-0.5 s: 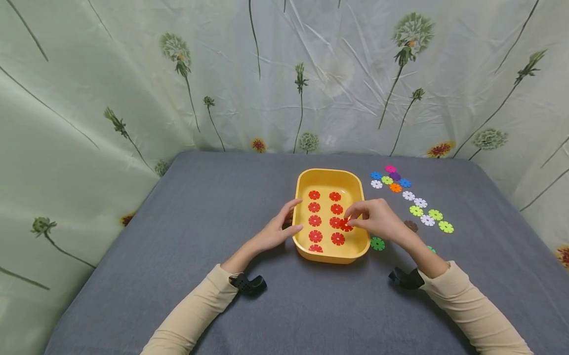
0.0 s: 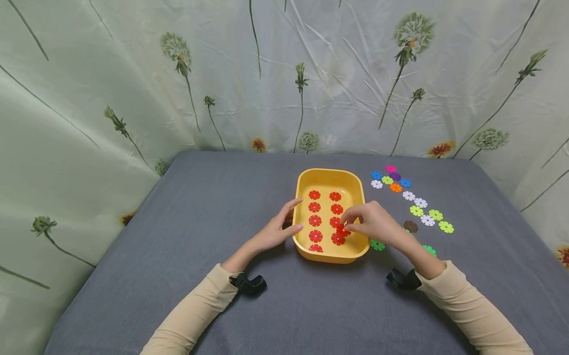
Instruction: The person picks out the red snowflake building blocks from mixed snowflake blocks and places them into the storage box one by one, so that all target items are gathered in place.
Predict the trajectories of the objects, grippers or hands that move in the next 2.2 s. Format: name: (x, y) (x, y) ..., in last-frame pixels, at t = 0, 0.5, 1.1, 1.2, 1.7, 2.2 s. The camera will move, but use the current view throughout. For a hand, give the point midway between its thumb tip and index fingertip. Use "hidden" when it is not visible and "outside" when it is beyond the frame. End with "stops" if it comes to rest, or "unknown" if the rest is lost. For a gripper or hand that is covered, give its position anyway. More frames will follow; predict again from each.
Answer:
red snowflake block: (343, 230) (342, 238) (341, 248) stops
right hand: (342, 228) (337, 240) (335, 249) (335, 249) (335, 249) (332, 242)

